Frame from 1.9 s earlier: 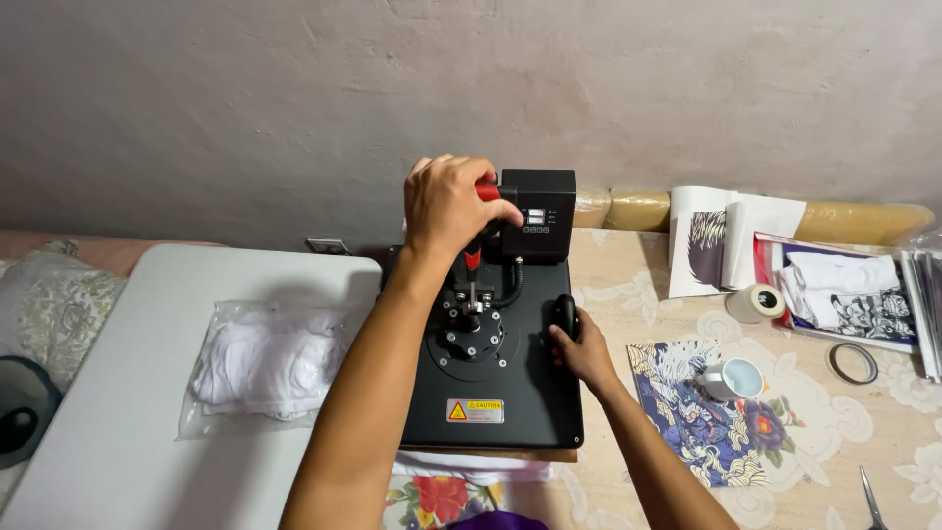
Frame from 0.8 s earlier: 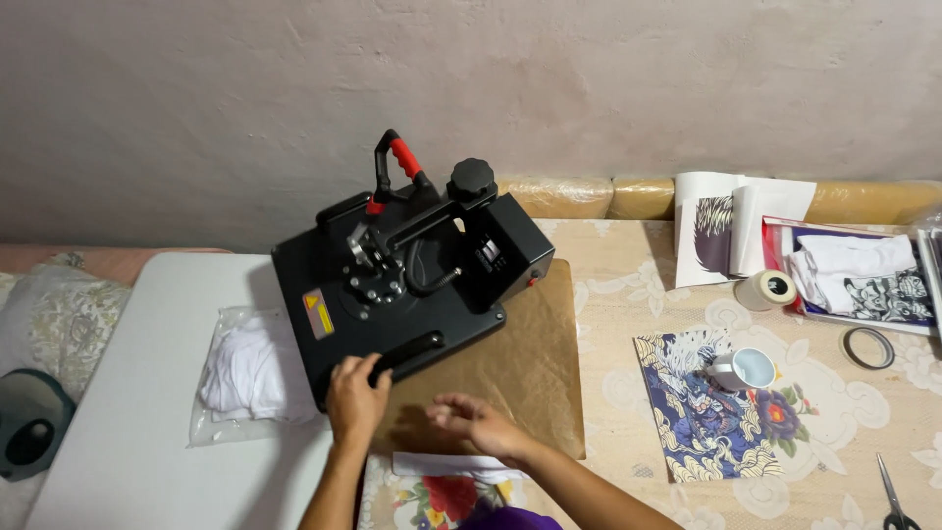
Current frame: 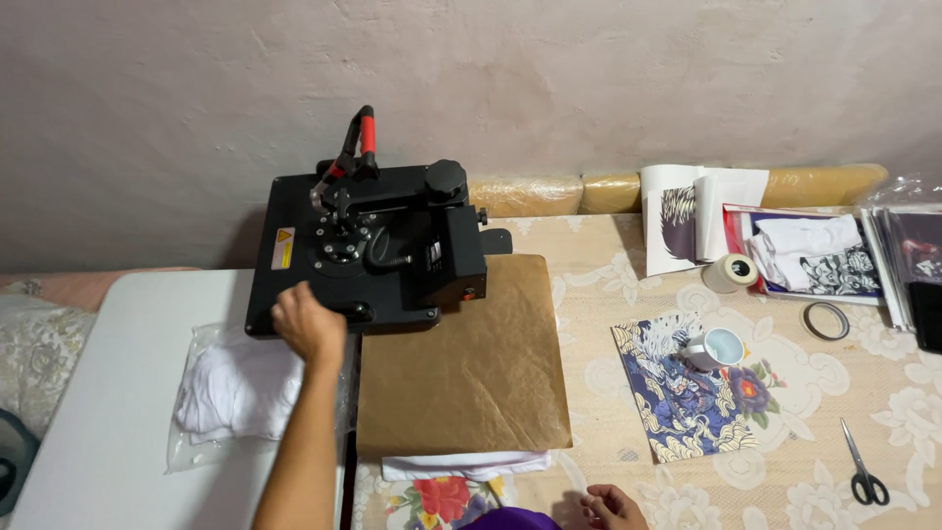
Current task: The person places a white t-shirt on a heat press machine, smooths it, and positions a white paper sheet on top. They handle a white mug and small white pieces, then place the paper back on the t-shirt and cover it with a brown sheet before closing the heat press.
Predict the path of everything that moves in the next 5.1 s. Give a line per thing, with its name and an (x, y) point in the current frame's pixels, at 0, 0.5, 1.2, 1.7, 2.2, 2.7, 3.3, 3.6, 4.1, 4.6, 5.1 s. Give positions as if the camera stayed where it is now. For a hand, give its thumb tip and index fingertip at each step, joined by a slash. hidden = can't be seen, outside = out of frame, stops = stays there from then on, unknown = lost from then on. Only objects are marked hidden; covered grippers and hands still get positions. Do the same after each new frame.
left hand: (321, 314)/(305, 286) (446, 283)/(436, 253) (458, 275)/(436, 253) (462, 279)/(435, 254) (455, 267)/(435, 246) (448, 266)/(432, 245) (447, 278)/(431, 257) (455, 276)/(429, 253) (460, 279)/(439, 255) (455, 300)/(439, 279) (428, 452)/(401, 437)
right hand: (584, 494)/(586, 490) (590, 496)/(588, 494) (596, 502)/(594, 500) (597, 501)/(596, 500) (597, 504)/(596, 504) (599, 502)/(598, 506) (602, 499)/(602, 502) (603, 498)/(601, 503) (606, 500)/(603, 504) (605, 499)/(603, 506) (564, 438)/(567, 436)

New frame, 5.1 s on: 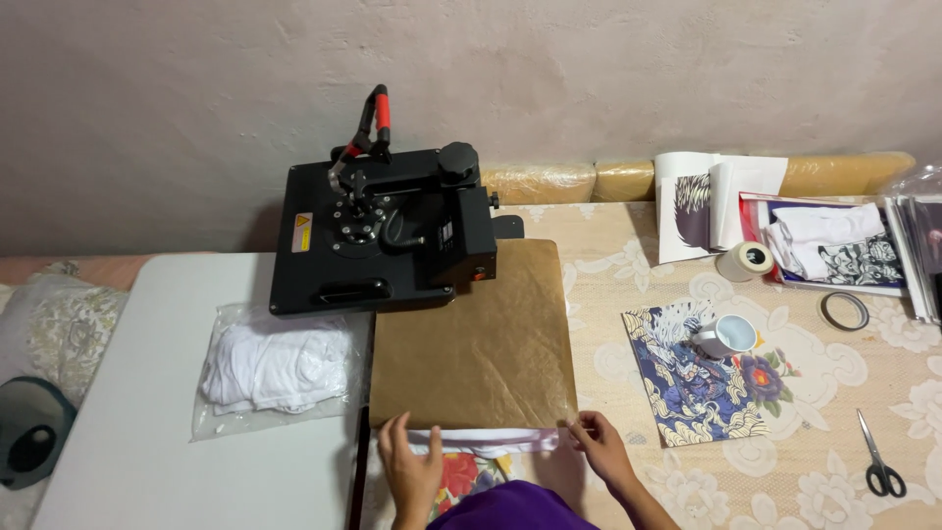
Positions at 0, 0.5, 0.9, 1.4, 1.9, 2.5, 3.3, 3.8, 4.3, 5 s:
glossy brown sheet: (473, 342) (471, 344) (472, 344) (500, 353) (634, 441) (689, 457) (701, 442) stops
white t-shirt: (483, 439) (483, 439) (483, 439) (483, 439) (483, 439) (483, 439) (470, 359) (475, 367) stops
left hand: (434, 428)/(408, 413) (397, 427)/(380, 422) (387, 415)/(386, 421) (414, 438)/(416, 445) (544, 519)/(538, 519) outside unknown
right hand: (569, 421)/(572, 420) (572, 403)/(568, 410) (574, 394)/(570, 403) (618, 405)/(612, 404) (764, 510)/(759, 514) outside (541, 280)/(544, 276) (519, 256)/(520, 254) (531, 260)/(535, 251) (561, 272)/(566, 288)

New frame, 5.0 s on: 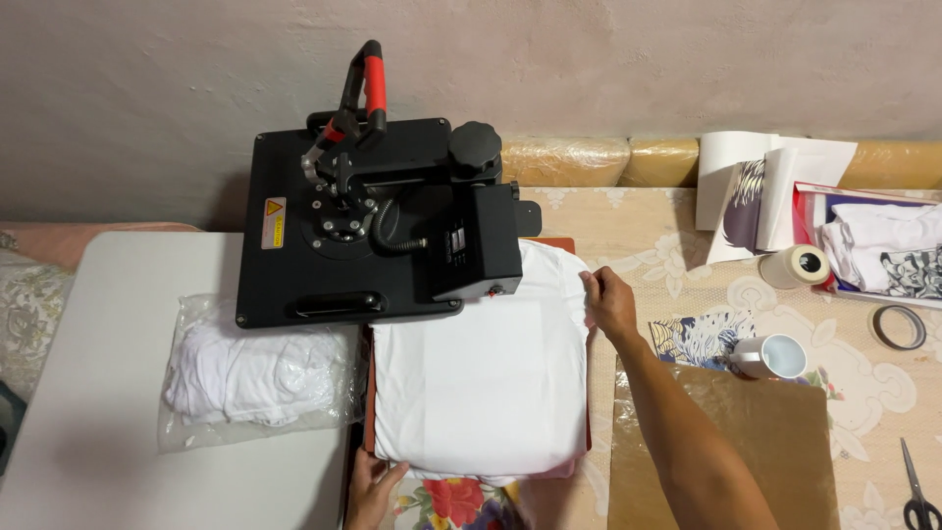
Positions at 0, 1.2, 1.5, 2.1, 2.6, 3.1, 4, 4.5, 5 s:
white mug: (773, 358) (773, 358) (773, 358) (773, 358) (773, 358) (773, 358) (773, 358) (773, 340) (834, 344)
left hand: (404, 464)/(385, 441) (412, 485)/(406, 480) (406, 480)/(395, 498) (411, 374)/(421, 354) (402, 361)/(426, 342) (458, 415)/(442, 374) outside/(621, 527) unknown
right hand: (585, 272)/(590, 291) (560, 460)/(560, 452) (578, 464)/(583, 473) (531, 366)/(523, 348) (550, 362)/(533, 338) (620, 409)/(633, 388) (791, 443)/(805, 427) (769, 366)/(767, 353) (808, 415)/(844, 415)

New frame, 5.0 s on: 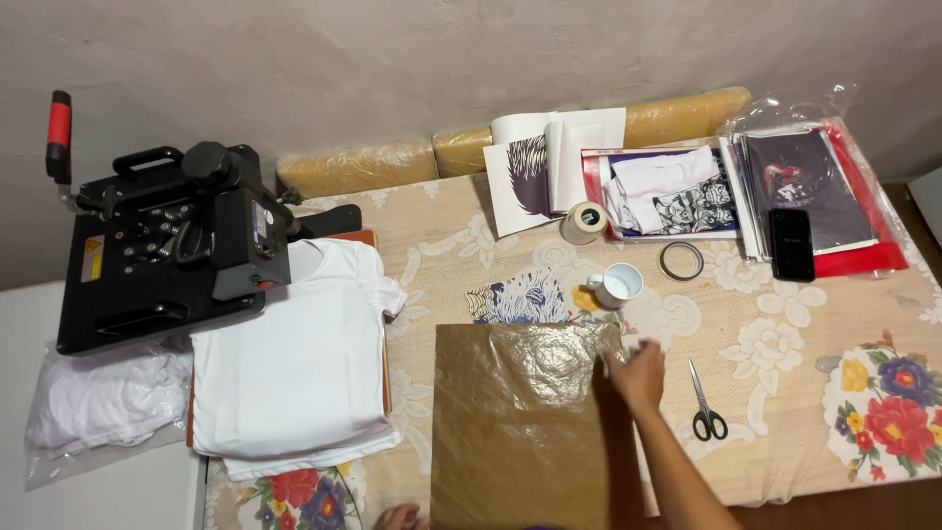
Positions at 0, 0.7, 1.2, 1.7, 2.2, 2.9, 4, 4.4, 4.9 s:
blue patterned transfer paper with white back: (518, 300) (511, 294) (509, 268) (366, 432) (288, 401) (299, 378) (297, 367) (296, 366) (287, 370)
left hand: (429, 514)/(421, 502) (435, 513)/(423, 506) outside/(397, 527) (380, 476)/(346, 418) (252, 428)/(254, 421) (246, 402)/(247, 396) (251, 386)/(247, 382) (249, 385)/(245, 380) (299, 374)/(287, 350)
right hand: (603, 349)/(640, 344) (530, 293)/(557, 265) (538, 231)/(533, 220) (320, 371)/(315, 341) (321, 397)/(357, 359) (328, 441)/(348, 434) (341, 419)/(346, 401) (341, 418)/(344, 400) (335, 426)/(340, 401)

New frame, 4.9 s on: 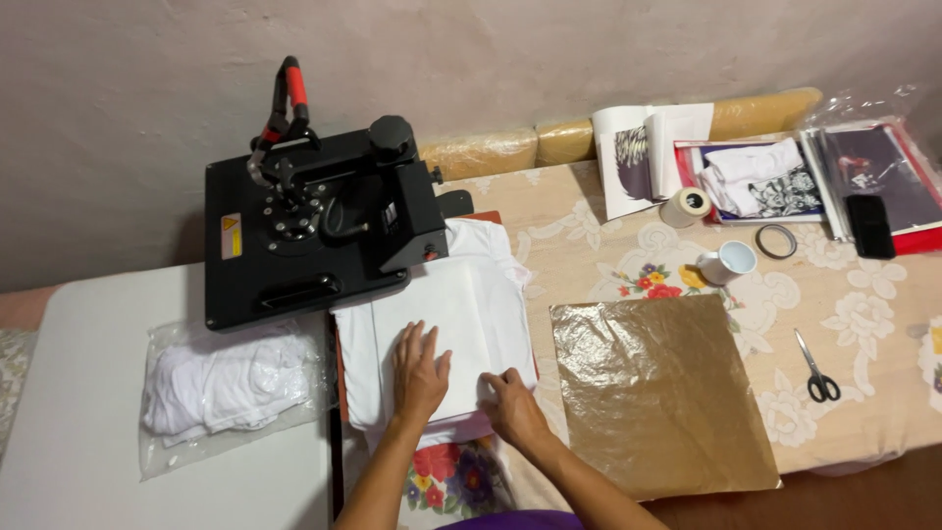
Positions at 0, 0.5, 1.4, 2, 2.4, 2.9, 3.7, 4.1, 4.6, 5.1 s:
white mug: (730, 264) (730, 264) (730, 264) (730, 264) (727, 260) (714, 266) (702, 297) (695, 373) (703, 364) (714, 362)
left hand: (449, 350)/(436, 327) (472, 342)/(455, 308) (455, 320)/(435, 308) (553, 369)/(545, 350) (588, 442)/(584, 428) (583, 460)/(582, 448) (638, 402)/(626, 382) (704, 404)/(674, 356) (718, 385)/(685, 357) (736, 378)/(694, 368)
right hand: (484, 401)/(483, 378) (523, 438)/(523, 402) (706, 419)/(700, 408) (723, 314)/(721, 309) (722, 260)/(725, 257) (718, 285)/(711, 274) (703, 314)/(699, 306) (707, 399)/(709, 384) (767, 381)/(755, 352) (760, 354)/(761, 326)

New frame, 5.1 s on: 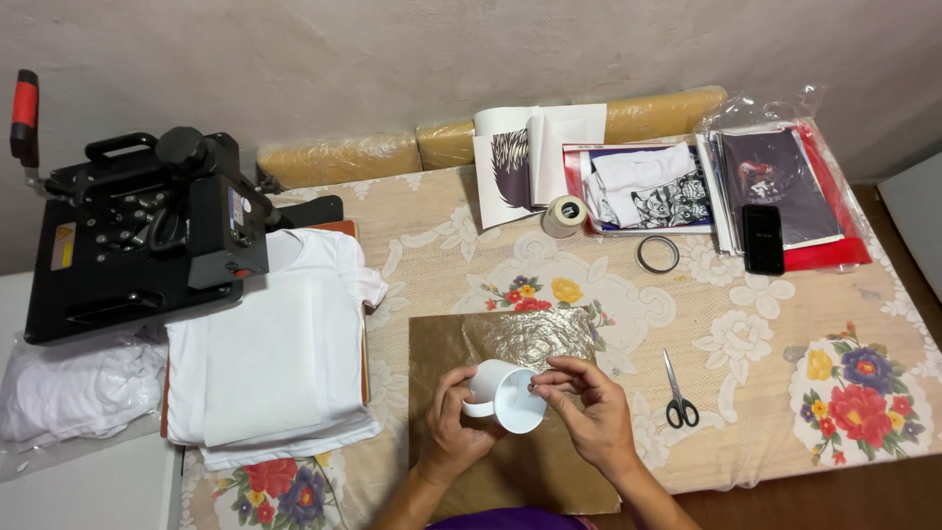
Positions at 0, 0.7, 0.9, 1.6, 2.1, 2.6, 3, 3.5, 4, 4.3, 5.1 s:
white mug: (506, 396) (509, 405) (518, 401) (515, 404) (522, 408) (519, 407) (520, 399) (538, 375) (535, 317) (567, 266) (557, 266)
small white paper strips: hidden hidden hidden hidden hidden hidden (539, 439) (556, 389) (591, 382) (598, 416) (480, 405)
left hand: (518, 416)/(469, 405) (518, 426)/(485, 401) (518, 425)/(484, 391) (500, 431)/(486, 391) (507, 434)/(491, 394) (508, 434)/(489, 394) (512, 429)/(487, 391) (523, 405)/(500, 372) (531, 350)/(514, 324) (563, 292)/(549, 286) (456, 415)/(455, 410)
right hand: (539, 392)/(548, 361) (529, 439)/(516, 418) (530, 438)/(526, 423) (544, 430)/(513, 423) (540, 437)/(531, 430) (539, 440)/(530, 433) (548, 440)/(534, 435) (569, 389)/(563, 387) (593, 393)/(590, 390) (600, 426)/(594, 422) (483, 414)/(474, 411)

